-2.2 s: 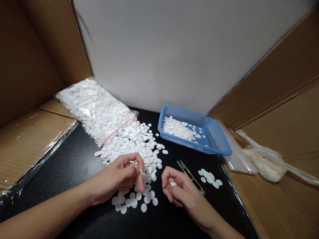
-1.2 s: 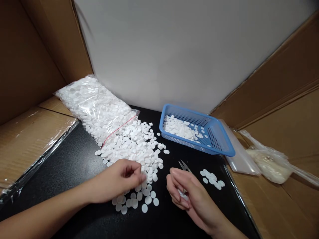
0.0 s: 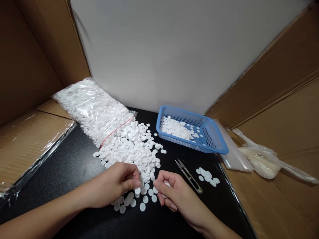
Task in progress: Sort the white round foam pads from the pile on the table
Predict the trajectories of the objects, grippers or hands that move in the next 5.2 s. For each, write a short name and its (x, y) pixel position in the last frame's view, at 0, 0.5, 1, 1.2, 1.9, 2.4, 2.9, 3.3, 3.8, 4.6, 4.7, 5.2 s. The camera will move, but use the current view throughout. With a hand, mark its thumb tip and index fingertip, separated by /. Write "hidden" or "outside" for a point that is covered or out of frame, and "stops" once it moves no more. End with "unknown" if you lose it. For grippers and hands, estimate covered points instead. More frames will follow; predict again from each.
handful of white foam pads: (167, 186) (166, 186) (166, 187) (166, 188) (165, 189) (161, 183) (163, 189) (164, 193) (157, 201) (161, 192) (162, 190) (165, 183)
left hand: (145, 182)/(134, 188) (149, 185)/(135, 188) (133, 177)/(133, 176) (133, 192)/(138, 194) (142, 184)/(138, 190) (136, 177)/(129, 175) (139, 190)/(128, 186) (133, 172)/(128, 173) (131, 186)/(132, 192) (143, 185)/(135, 191) (144, 187)/(135, 191) (129, 184)/(126, 177)
right hand: (151, 178)/(160, 189) (149, 178)/(159, 189) (147, 192)/(145, 196) (147, 194)/(144, 197) (146, 188)/(152, 193) (148, 189)/(153, 186) (145, 179)/(144, 189) (148, 185)/(149, 193) (144, 192)/(144, 197) (148, 179)/(154, 187) (148, 178)/(154, 186) (148, 183)/(156, 187)

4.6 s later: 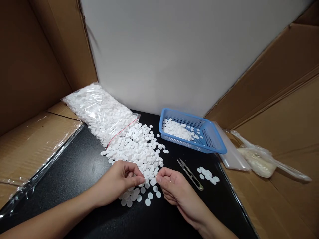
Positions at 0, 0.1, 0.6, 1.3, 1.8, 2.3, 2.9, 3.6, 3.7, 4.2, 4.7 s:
handful of white foam pads: (166, 187) (166, 185) (170, 178) (172, 189) (173, 186) (172, 179) (173, 192) (173, 192) (172, 193) (167, 188) (166, 187)
handful of white foam pads: hidden hidden hidden hidden hidden (127, 179) hidden hidden hidden hidden (121, 174)
left hand: (149, 180)/(142, 186) (151, 181)/(142, 185) (137, 178)/(133, 172) (139, 179)/(140, 187) (147, 175)/(141, 183) (141, 172)/(131, 173) (140, 187)/(140, 191) (139, 182)/(139, 191) (141, 180)/(139, 189) (146, 176)/(137, 181) (135, 167)/(133, 176)
right hand: (154, 173)/(159, 182) (154, 173)/(159, 182) (154, 177)/(161, 182) (157, 189)/(157, 191) (154, 184)/(160, 190) (161, 177)/(165, 180) (160, 194)/(162, 199) (158, 193)/(158, 194) (158, 195)/(158, 197) (154, 188)/(161, 192) (152, 182)/(151, 186)

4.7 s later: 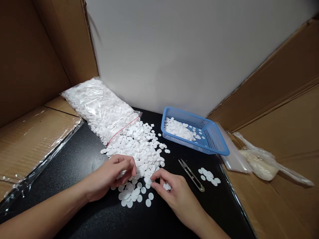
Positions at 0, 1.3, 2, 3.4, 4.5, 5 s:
handful of white foam pads: (167, 187) hidden (166, 194) hidden hidden hidden
handful of white foam pads: (122, 174) hidden (121, 175) (129, 169) (132, 194) (135, 196)
white round foam pad: hidden hidden hidden (151, 204) (147, 213) (149, 213)
left hand: (136, 167)/(134, 176) (139, 179)/(138, 186) (133, 167)/(127, 176) (142, 179)/(133, 178) (156, 205)/(145, 208) (160, 208)/(146, 213)
right hand: (152, 183)/(151, 186) (153, 196)/(150, 198) (151, 198)/(153, 197) (157, 210)/(151, 212) (155, 213)/(150, 221) (158, 214)/(151, 219)

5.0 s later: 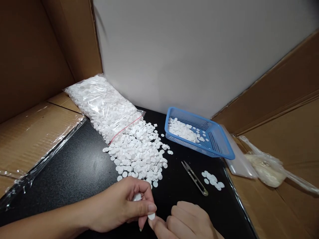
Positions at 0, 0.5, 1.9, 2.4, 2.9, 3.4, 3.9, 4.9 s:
handful of white foam pads: hidden hidden hidden hidden hidden (162, 203) (164, 196) (152, 199)
handful of white foam pads: (138, 197) (136, 194) hidden hidden hidden (121, 184) hidden hidden
left hand: (164, 211)/(148, 215) (163, 197)/(156, 210) (138, 183)/(138, 187) (140, 184)/(136, 193) (136, 174)/(127, 174) (130, 192)/(127, 195) (124, 193)/(122, 202) (128, 201)/(125, 204)

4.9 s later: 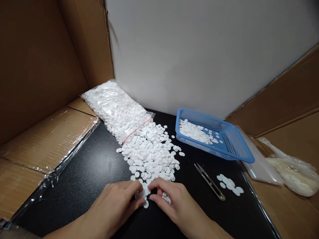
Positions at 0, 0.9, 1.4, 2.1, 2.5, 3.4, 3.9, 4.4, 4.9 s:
handful of white foam pads: (166, 198) hidden hidden (173, 190) (171, 191) (166, 194) (167, 192) (167, 190) (168, 188)
handful of white foam pads: hidden (119, 179) (122, 181) (125, 184) (118, 178) hidden hidden hidden (113, 175)
left hand: (142, 198)/(139, 201) (141, 177)/(128, 183) (144, 194)/(142, 200) (144, 179)/(136, 191) (134, 184)/(131, 181) (138, 173)/(127, 184) (134, 188)/(134, 195) (136, 195)/(137, 202) (129, 174)/(117, 179)
right hand: (151, 194)/(147, 193) (154, 175)/(164, 193) (150, 186)/(147, 193) (157, 172)/(165, 186) (147, 206)/(145, 203) (148, 191)/(156, 195) (147, 198)/(143, 204) (149, 198)/(148, 205) (153, 193)/(155, 196)

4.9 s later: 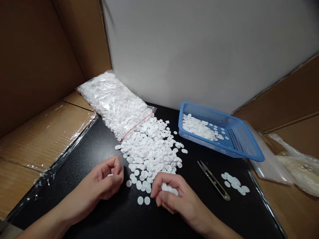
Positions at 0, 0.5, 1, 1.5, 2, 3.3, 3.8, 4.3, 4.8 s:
metal thread snips: (214, 181) (214, 181) (219, 186) (220, 188) stops
handful of white foam pads: (169, 190) (158, 200) (263, 202) hidden hidden (172, 195) (158, 185) (154, 183) (173, 175)
handful of white foam pads: (110, 176) hidden hidden hidden (113, 182) hidden (115, 180) (106, 189) hidden
white round foam pad: (141, 200) (140, 203) (233, 196) (235, 185) hidden hidden hidden hidden hidden
left hand: (127, 174)/(114, 180) (132, 177)/(131, 182) (135, 186)/(134, 194) (135, 184)/(129, 192) (129, 182)/(122, 180) (133, 182)/(132, 184) (131, 173)/(124, 183) (126, 173)/(117, 179) (141, 181)/(139, 180)
right hand: (153, 194)/(156, 198) (143, 204)/(141, 208) (234, 192)/(239, 200) (228, 175)/(227, 184) (152, 191)/(151, 193) (154, 193)/(162, 195) (134, 185)/(136, 185) (134, 178)/(143, 183) (155, 169)/(157, 175)

